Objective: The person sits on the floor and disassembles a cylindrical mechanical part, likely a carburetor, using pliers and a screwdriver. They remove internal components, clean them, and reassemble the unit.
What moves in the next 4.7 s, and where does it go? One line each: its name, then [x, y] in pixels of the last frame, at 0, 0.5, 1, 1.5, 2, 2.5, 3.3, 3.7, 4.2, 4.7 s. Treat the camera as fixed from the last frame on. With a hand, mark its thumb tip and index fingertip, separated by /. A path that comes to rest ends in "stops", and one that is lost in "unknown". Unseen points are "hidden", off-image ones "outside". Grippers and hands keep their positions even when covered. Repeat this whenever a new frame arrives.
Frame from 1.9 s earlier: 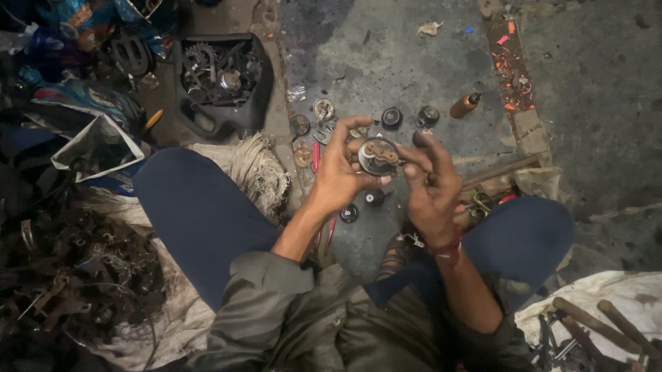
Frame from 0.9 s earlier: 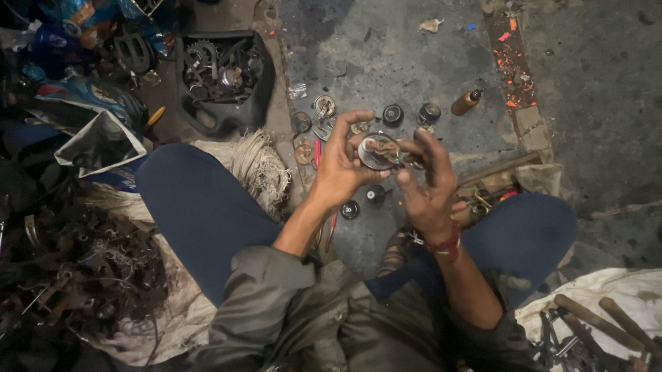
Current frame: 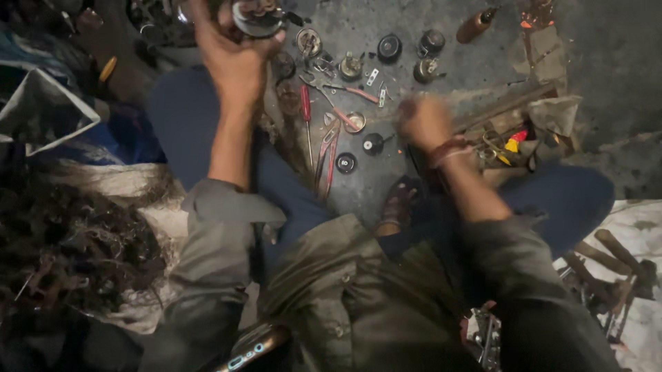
bicycle bell base with gears and lever: [259, 14] [315, 18] [305, 10] [296, 23] [305, 21] [319, 42] [324, 64] [322, 66] [357, 85] [367, 106]
small metal washer: hidden hidden hidden hidden hidden hidden [406, 92] [407, 90] [395, 83] [377, 102]
left hand: [287, 35]/outside [334, 40]/outside [323, 33]/outside [314, 46]/outside [325, 45]/outside [337, 67]/outside [340, 87]/[305, 18] [339, 88]/[302, 21] [365, 107]/[344, 34] [370, 125]/[365, 47]
right hand: [407, 118]/[405, 109] [393, 156]/[395, 160] [387, 129]/[387, 119] [364, 100]/[367, 97] [381, 77]/[379, 70] [413, 117]/[415, 101] [413, 90]/[410, 84] [412, 90]/[409, 83] [404, 95]/[400, 81] [396, 107]/[386, 94]

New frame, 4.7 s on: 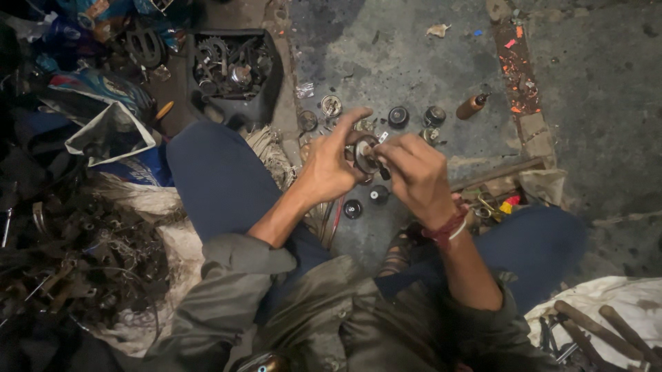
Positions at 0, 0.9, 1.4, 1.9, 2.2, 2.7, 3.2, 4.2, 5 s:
left hand: [368, 172]/[368, 108] [377, 169]/[372, 110] [375, 170]/[369, 111] [369, 157]/[362, 101] [363, 159]/[358, 101] stops
right hand: [390, 157]/[381, 145] [368, 169]/[389, 150] [370, 174]/[384, 152] [396, 162]/[394, 152] [389, 174]/[389, 168] [379, 151]/[382, 136] stops

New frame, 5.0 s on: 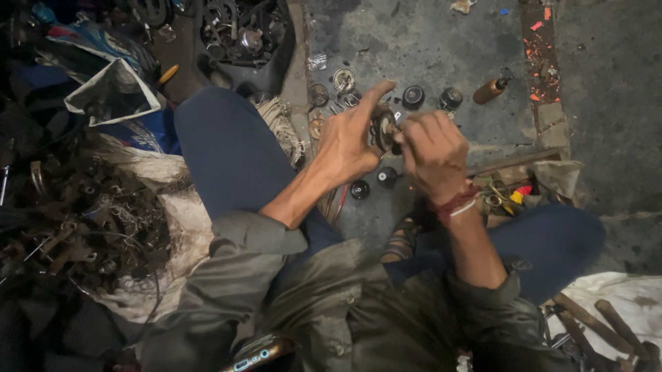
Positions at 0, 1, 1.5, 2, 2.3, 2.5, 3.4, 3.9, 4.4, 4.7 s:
bicycle bell base with gears and lever: [385, 129] [377, 114] [377, 116] [383, 121] [383, 122] [383, 123] [392, 140] [391, 138] [390, 129] [384, 126]
left hand: [376, 141]/[389, 80] [382, 136]/[364, 79] [384, 138]/[360, 76] [388, 144]/[370, 78] [385, 148]/[374, 79] [384, 150]/[374, 82] [383, 162]/[390, 97] [383, 156]/[389, 88] [390, 151]/[389, 92] [386, 148]/[385, 107]
right hand: [399, 133]/[404, 122] [406, 130]/[409, 137] [403, 135]/[406, 122] [409, 130]/[401, 116] [409, 136]/[430, 97] [411, 132]/[432, 97] [410, 139]/[424, 96] [412, 136]/[428, 98] [358, 201]/[354, 190] [360, 201]/[351, 180]

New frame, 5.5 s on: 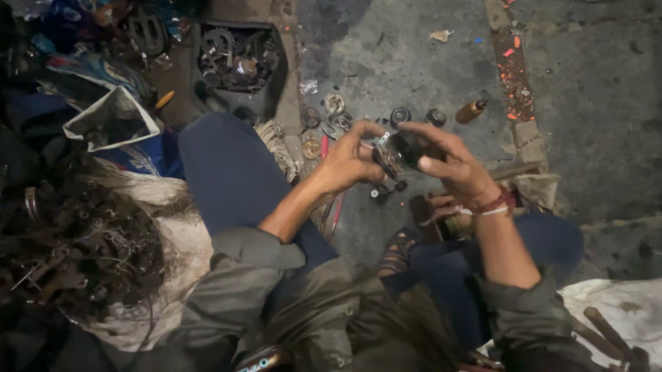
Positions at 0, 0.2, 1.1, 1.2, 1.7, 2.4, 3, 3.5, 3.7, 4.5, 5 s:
bicycle bell base with gears and lever: [386, 160] [386, 161] [387, 170] [386, 169] [387, 169] [387, 171] [388, 168] [385, 170] [385, 172] stops
black bicycle bell dome: [404, 151] [403, 155] [396, 167] [396, 167] [399, 162] [397, 164] [397, 161] [395, 164] [394, 166] [395, 170] [398, 170]
left hand: [380, 174]/[384, 135] [381, 176]/[383, 137] [381, 182]/[381, 132] [380, 182]/[381, 133] [381, 181]/[383, 136] [384, 179]/[381, 137] [385, 178]/[380, 135] [381, 181]/[378, 136] stops
right hand: [423, 164]/[401, 128] [419, 172]/[394, 137] [413, 187]/[390, 149] [407, 187]/[390, 150] [412, 180]/[390, 144] [406, 181]/[387, 142] [411, 178]/[395, 138] [408, 185]/[390, 144] [403, 186]/[385, 145] [408, 186]/[387, 152] [413, 183]/[389, 150]

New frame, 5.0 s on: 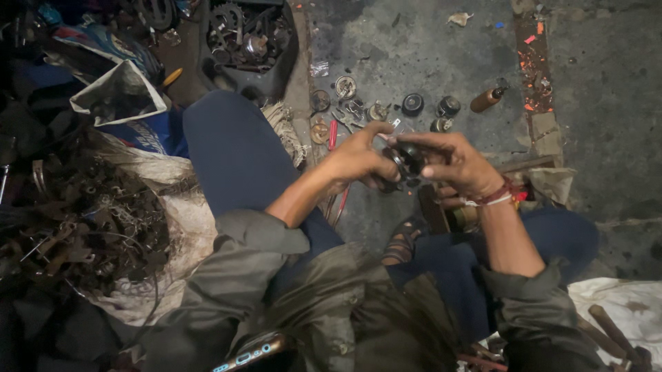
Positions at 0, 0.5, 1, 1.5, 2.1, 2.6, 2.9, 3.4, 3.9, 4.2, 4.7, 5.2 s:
bicycle bell base with gears and lever: [398, 166] [393, 163] [393, 163] [393, 161] [389, 156] [391, 150] [392, 146] [392, 144] [395, 148] [395, 147] [396, 147] [394, 139]
black bicycle bell dome: [409, 160] [404, 159] [403, 158] [403, 157] [401, 152] [403, 150] [406, 145] [406, 144] [407, 147] [407, 144] [405, 142] [397, 129]
left hand: [392, 175]/[390, 129] [390, 180]/[384, 120] [392, 178]/[381, 118] [393, 178]/[382, 115] [388, 172]/[390, 102] [383, 167]/[395, 96] [389, 161]/[396, 92] [403, 163]/[387, 86] [411, 176]/[389, 89] [402, 169]/[389, 85] [407, 165]/[384, 82] [403, 159]/[373, 76]
right hand: [424, 175]/[400, 139] [423, 171]/[397, 140] [416, 175]/[398, 139] [416, 168]/[396, 138] [408, 158]/[404, 128] [408, 144]/[406, 120] [407, 163]/[413, 131] [395, 160]/[419, 131] [390, 168]/[417, 140] [398, 170]/[419, 142] [390, 165]/[432, 137] [436, 173]/[472, 141]

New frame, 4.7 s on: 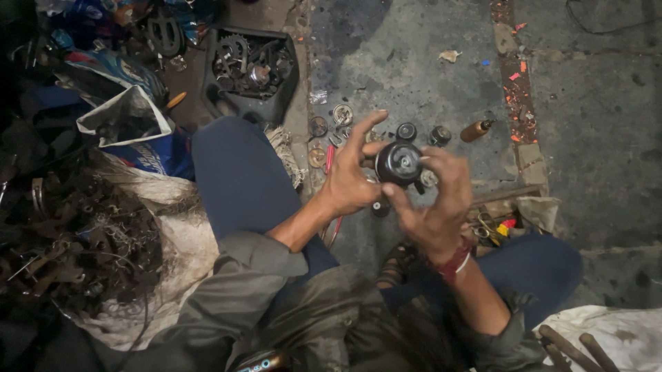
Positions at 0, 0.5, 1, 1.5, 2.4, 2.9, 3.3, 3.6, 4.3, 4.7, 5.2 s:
bicycle bell base with gears and lever: [391, 168] [389, 162] [385, 159] [378, 155] [377, 153] [380, 157] [387, 163] [379, 158] [380, 161] [384, 164] [379, 156]
black bicycle bell dome: [399, 163] [392, 153] [388, 149] [381, 146] [380, 144] [382, 147] [392, 157] [382, 150] [384, 155] [390, 159] [381, 148]
left hand: [400, 186]/[380, 111] [398, 180]/[370, 106] [393, 177]/[368, 104] [393, 171]/[359, 102] [387, 171]/[360, 101] [386, 179]/[368, 106] [389, 179]/[372, 110] [386, 176]/[360, 107] [386, 176]/[366, 107] [380, 169]/[373, 112] [387, 174]/[359, 106]
right hand: [385, 184]/[423, 159] [427, 192]/[459, 163] [417, 186]/[439, 152] [439, 189]/[445, 176] [411, 168]/[417, 157] [418, 159]/[419, 153] [384, 177]/[428, 124] [385, 183]/[435, 139] [388, 177]/[429, 133] [379, 177]/[413, 138] [406, 164]/[405, 152]

